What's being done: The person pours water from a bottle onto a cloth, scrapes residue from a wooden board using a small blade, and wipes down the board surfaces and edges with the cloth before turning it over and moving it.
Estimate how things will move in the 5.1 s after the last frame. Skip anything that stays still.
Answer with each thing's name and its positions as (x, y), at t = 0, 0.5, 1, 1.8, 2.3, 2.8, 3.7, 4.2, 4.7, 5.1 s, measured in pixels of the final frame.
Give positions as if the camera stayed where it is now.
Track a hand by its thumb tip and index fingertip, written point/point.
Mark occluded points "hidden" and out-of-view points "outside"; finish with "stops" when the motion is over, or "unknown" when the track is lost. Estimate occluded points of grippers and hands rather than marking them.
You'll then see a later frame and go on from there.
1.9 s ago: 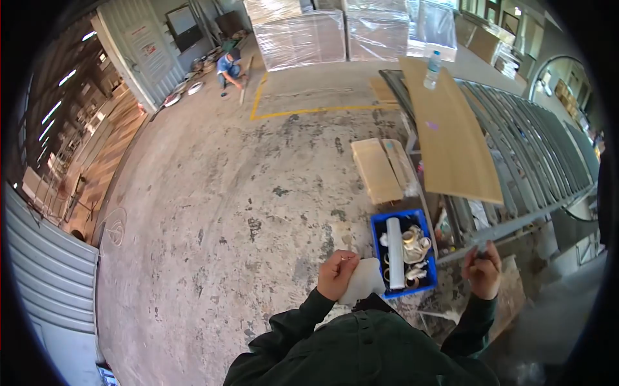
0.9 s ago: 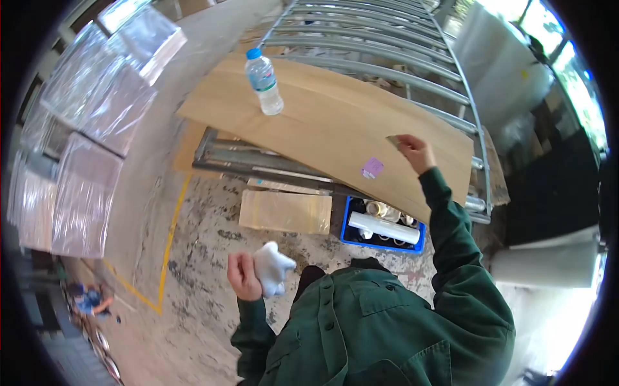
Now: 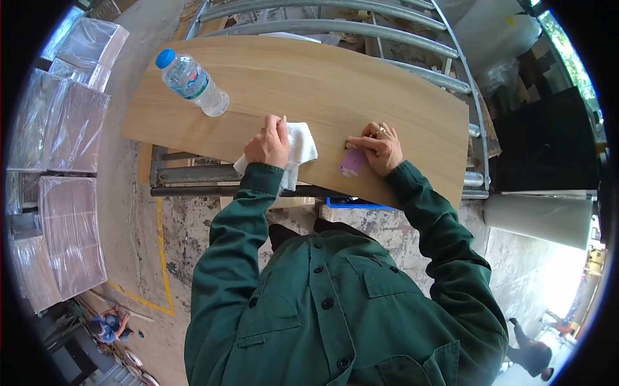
white cloth: (297, 148) (299, 148) (299, 147) (297, 144) (299, 144) (298, 144) (261, 122) stops
small scraper blade: (350, 145) (348, 148) (348, 160) (359, 158) (353, 161) (388, 150) (336, 160) (311, 180) (374, 170) (372, 150)
purple sticker: (353, 161) (353, 161) (350, 168) (350, 165) (349, 168) (396, 152) (302, 161) (264, 188) (298, 161) (300, 146)
left hand: (283, 121)/(277, 124) (282, 121)/(277, 123) (282, 121)/(275, 124) (282, 120)/(275, 124) (281, 120)/(274, 124) (281, 120)/(274, 124) (285, 174)/(297, 183) (263, 200)/(273, 196) (291, 165)/(294, 163) (298, 145)/(295, 145)
right hand: (363, 147)/(353, 142) (365, 149)/(351, 146) (367, 156)/(350, 155) (365, 161)/(357, 151) (360, 162)/(360, 160) (405, 152)/(400, 146) (303, 169)/(300, 160) (280, 189)/(277, 182) (383, 149)/(360, 147) (378, 152)/(375, 146)

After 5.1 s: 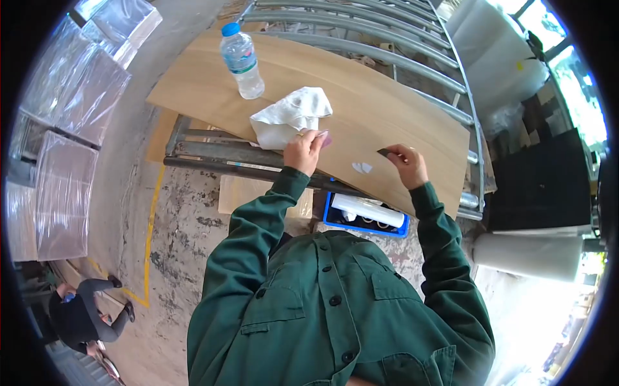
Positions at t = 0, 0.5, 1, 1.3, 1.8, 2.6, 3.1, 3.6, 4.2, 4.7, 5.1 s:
small scraper blade: (385, 152) (375, 163) (371, 162) (369, 162) (368, 162) (366, 157) (366, 162) (364, 165) (360, 155) (356, 161) (355, 159)
purple sticker: (324, 139) (334, 132) stops
right hand: (390, 155)/(388, 150) (381, 166)/(382, 162) (376, 167)/(379, 162) (377, 167)/(378, 161) (372, 171)/(371, 164) (375, 159)/(374, 155) (376, 162)/(374, 156) (373, 162)/(372, 158) (368, 159)/(365, 153) (367, 159)/(361, 155) (369, 159)/(361, 156)

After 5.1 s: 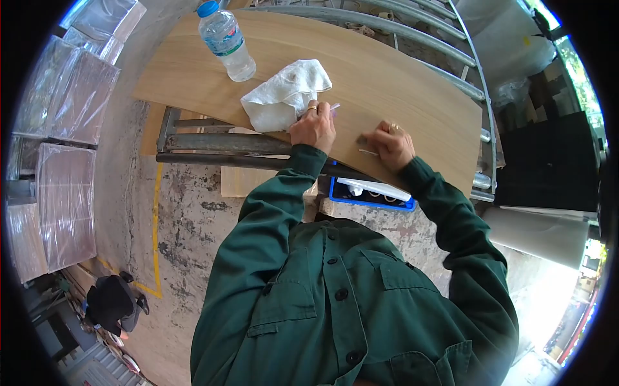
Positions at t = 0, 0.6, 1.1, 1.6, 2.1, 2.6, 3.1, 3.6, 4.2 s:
small scraper blade: (363, 141) (369, 149) (371, 154) (378, 153) (380, 166) (343, 171) (398, 162) (362, 138) (253, 173)
purple sticker: (334, 109) (334, 109) (334, 109) (334, 110) (330, 119) (326, 162) (291, 180) (282, 203) hidden
left hand: (330, 111)/(323, 112) (331, 112)/(324, 112) (329, 111)/(322, 112) (331, 111)/(324, 112) (336, 122)/(331, 133) (337, 163)/(338, 162) (283, 167)/(296, 171) (265, 194)/(288, 198) (233, 232)/(239, 220)
right hand: (378, 140)/(369, 137) (381, 147)/(373, 145) (384, 152)/(377, 150) (391, 154)/(385, 151) (387, 168)/(380, 163) (353, 178)/(349, 164) (402, 166)/(397, 162) (367, 146)/(361, 140) (255, 176)/(254, 177)

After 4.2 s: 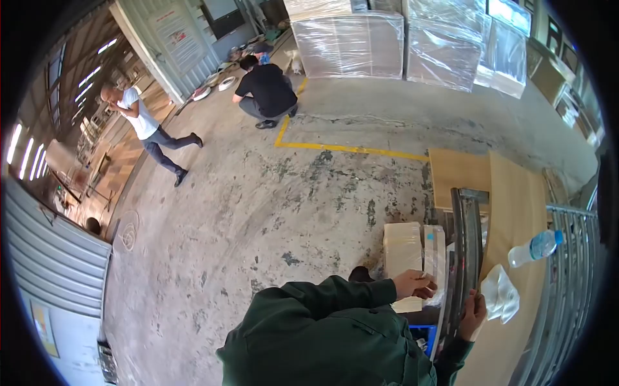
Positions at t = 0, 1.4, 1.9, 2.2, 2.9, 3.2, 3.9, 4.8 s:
white cloth: (500, 293) (500, 293) (500, 293) (500, 293) (498, 295) (505, 300) (493, 328) (498, 321)
small scraper blade: (473, 294) (440, 288) (442, 302) (437, 302) (415, 294) (411, 298) hidden hidden
left hand: (429, 279)/(435, 282) (429, 297)/(441, 288) (438, 297)/(432, 307) (439, 304)/(437, 311) (427, 287)/(429, 294) (426, 298)/(428, 307) (337, 303)/(335, 300) (438, 298)/(438, 296)
right hand: (472, 296)/(469, 294) (441, 291)/(436, 293) (443, 302)/(453, 289) (437, 315)/(455, 299) (510, 302)/(517, 299) (515, 317)/(519, 308) (510, 335)/(508, 330) (511, 334)/(511, 327)

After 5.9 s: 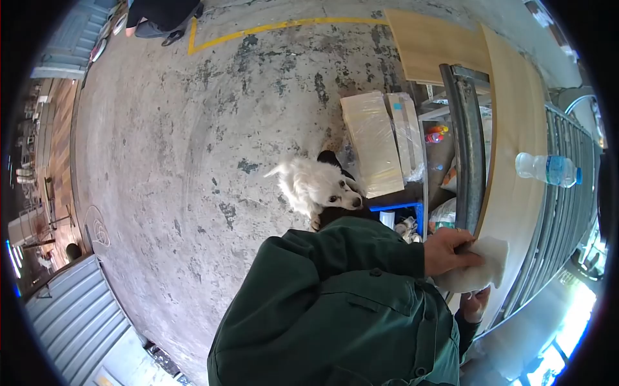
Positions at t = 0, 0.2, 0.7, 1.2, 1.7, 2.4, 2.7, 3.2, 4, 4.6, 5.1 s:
white cloth: (479, 267) (481, 272) (468, 281) (442, 267) (408, 232) (414, 216) (449, 235) (484, 285) (478, 274) (463, 257) (447, 248)
left hand: (476, 263)/(475, 252) (476, 270)/(475, 259) (458, 286)/(474, 254) (428, 288)/(435, 277) (400, 259)/(406, 248) (407, 247)/(411, 230) (441, 240)/(442, 226) (482, 288)/(482, 276) (457, 269)/(454, 257) (313, 121)/(323, 117) (316, 236)/(294, 212)
right hand: (470, 290)/(473, 272) (482, 287)/(489, 277) (480, 274)/(475, 266) (364, 201)/(361, 200) (321, 182)/(323, 184) (305, 191)/(307, 188) (441, 184)/(409, 180) (489, 296)/(493, 286) (478, 283)/(483, 266) (478, 275)/(472, 250) (457, 258)/(452, 239)

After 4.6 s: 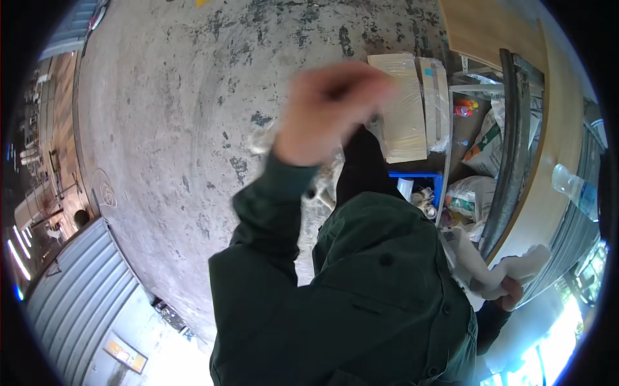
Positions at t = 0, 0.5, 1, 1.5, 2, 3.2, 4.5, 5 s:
white cloth: (495, 267) (483, 255) (512, 286) (491, 318) (504, 309) (501, 311) (533, 218) (501, 262)
plastic water bottle with blue cap: (576, 192) (576, 192) (576, 192) (583, 191) (554, 277) (537, 249) hidden hidden
left hand: (387, 96)/(396, 91) (345, 216)/(322, 186) (504, 196)/(508, 152) (575, 209)/(592, 176) (550, 282)/(574, 287) (535, 264)/(551, 257) unknown
right hand: (504, 288)/(504, 259) (491, 268)/(489, 244) (519, 298)/(523, 268) (498, 344)/(502, 328) (509, 322)/(513, 307) (494, 339)/(499, 324) (531, 196)/(539, 214) (504, 240)/(506, 252)

